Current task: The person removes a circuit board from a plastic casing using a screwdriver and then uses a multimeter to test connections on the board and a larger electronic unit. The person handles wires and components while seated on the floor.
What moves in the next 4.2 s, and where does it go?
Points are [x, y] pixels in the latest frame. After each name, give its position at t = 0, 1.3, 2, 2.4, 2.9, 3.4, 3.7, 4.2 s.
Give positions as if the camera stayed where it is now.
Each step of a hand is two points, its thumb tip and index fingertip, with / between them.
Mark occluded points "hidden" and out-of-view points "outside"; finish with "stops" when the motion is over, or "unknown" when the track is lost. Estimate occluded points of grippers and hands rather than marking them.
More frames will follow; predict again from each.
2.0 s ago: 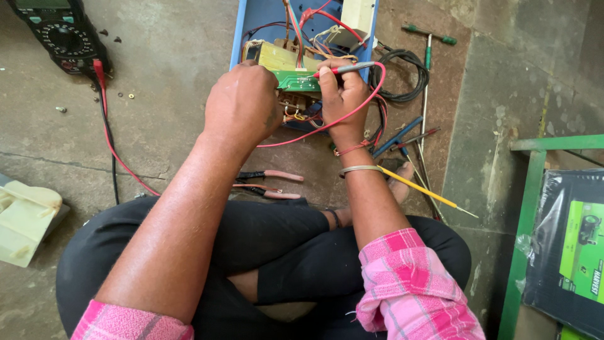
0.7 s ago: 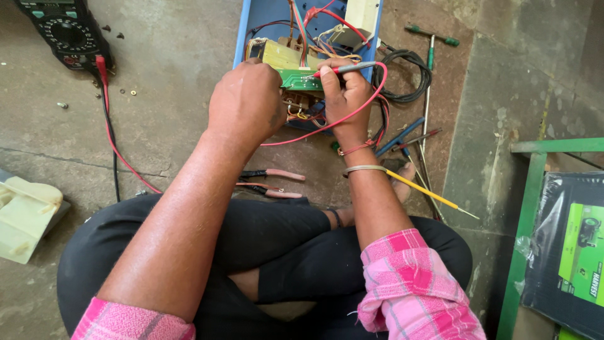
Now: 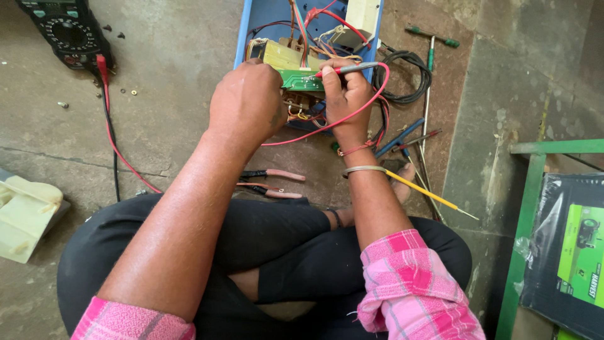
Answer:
left hand: [271, 97]/[272, 95] [271, 97]/[271, 97] [282, 94]/[274, 99] [288, 95]/[275, 99] [296, 94]/[291, 96] [289, 97]/[287, 98] stops

